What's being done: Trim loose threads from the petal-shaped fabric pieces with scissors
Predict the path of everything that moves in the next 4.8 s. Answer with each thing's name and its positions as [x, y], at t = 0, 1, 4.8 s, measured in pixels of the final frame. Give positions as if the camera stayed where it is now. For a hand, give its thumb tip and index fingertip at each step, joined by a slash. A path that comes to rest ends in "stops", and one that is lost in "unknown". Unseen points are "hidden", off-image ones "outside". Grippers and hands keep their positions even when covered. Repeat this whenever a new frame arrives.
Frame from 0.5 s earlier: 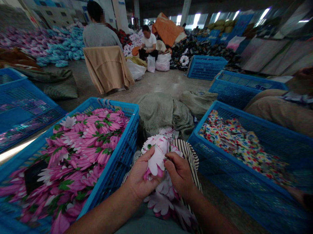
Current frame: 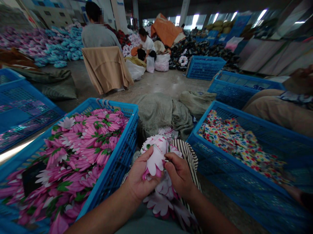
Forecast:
small dark thread snips: [167, 160] [171, 155] [178, 175]
pink and white fabric petal piece: [154, 162] [155, 160] [159, 179]
right hand: [166, 162]/[162, 164] [162, 158]/[163, 160] [165, 174]/[157, 165]

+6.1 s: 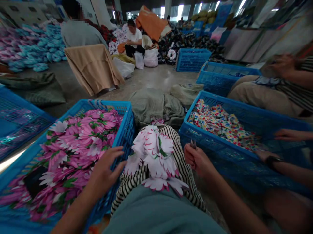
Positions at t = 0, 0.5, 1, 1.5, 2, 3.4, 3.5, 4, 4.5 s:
small dark thread snips: [193, 145] [186, 146] [163, 132] [170, 124] [171, 123] [167, 127] [162, 131] [165, 130] [167, 129]
pink and white fabric petal piece: [134, 159] [139, 154] [150, 144] [153, 137] [155, 135] [151, 143] [150, 140] [152, 137] [156, 135]
left hand: [122, 161]/[122, 153] [134, 157]/[132, 156] [145, 136]/[142, 140] [144, 127]/[145, 131] [152, 128]/[147, 133] [153, 128]/[154, 132] [150, 125]/[152, 125] [150, 126]/[152, 128] [156, 135]/[151, 132]
right hand: [184, 145]/[189, 153] [177, 146]/[181, 151] [156, 135]/[155, 134] [161, 125]/[162, 129] [163, 123]/[161, 128] [167, 124]/[159, 130] [161, 127]/[157, 135] [157, 133]/[157, 135] [157, 130]/[161, 135]

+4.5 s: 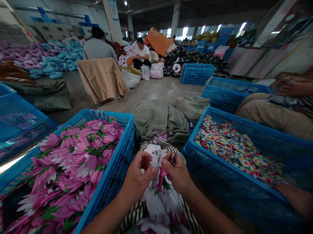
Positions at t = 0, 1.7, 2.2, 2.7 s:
pink and white fabric petal piece: [158, 164] hidden hidden [150, 167]

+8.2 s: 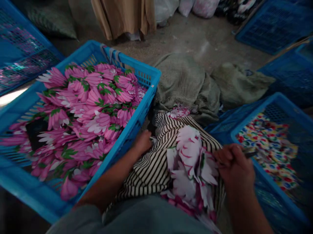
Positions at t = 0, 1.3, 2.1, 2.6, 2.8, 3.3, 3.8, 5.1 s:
pink and white fabric petal piece: hidden outside [284, 228] [293, 228] outside outside [287, 226] [270, 203]
left hand: [152, 141]/[152, 140] outside outside/[291, 206] [294, 191]/[278, 194] outside/[307, 215] [311, 217]/[278, 212] [301, 199]/[281, 187] [306, 214]/[279, 185]

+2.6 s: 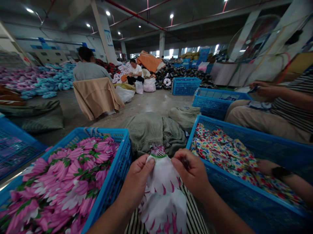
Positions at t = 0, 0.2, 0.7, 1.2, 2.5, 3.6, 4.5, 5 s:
small dark thread snips: [186, 162] [176, 169] [180, 158] [182, 160] hidden hidden hidden [188, 161]
pink and white fabric petal piece: [162, 174] [162, 179] [163, 180] [162, 175] [160, 171] [164, 185] [164, 185] [162, 180]
left hand: [155, 159]/[157, 164] [159, 161]/[161, 165] [159, 165]/[160, 172] [155, 160]/[157, 160] [155, 164]/[156, 160] [161, 170]/[158, 173] [160, 169]/[158, 172] [158, 166]/[156, 171]
right hand: [172, 159]/[174, 165] [164, 169]/[164, 166] [171, 153]/[171, 161] [171, 160]/[171, 161] [176, 162]/[169, 162] [173, 167]/[175, 179] [172, 172]/[170, 169] [186, 159]/[176, 160]

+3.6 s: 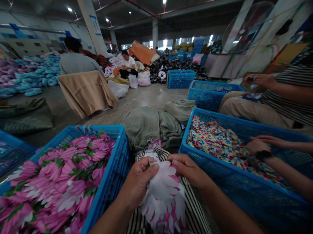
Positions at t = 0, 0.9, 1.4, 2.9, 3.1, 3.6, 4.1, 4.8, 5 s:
small dark thread snips: hidden hidden [187, 154] [186, 157] [181, 166] [175, 167] [174, 167] hidden hidden
pink and white fabric petal piece: hidden hidden hidden [158, 196] [158, 196] [157, 186] [157, 180] [147, 171] [149, 171]
right hand: [171, 161]/[174, 172] [170, 165]/[168, 163] [185, 151]/[174, 153] [181, 156]/[182, 165] [173, 171]/[175, 174] [166, 174]/[168, 176] [161, 171]/[165, 173] [162, 172]/[160, 180] [161, 171]/[159, 183]

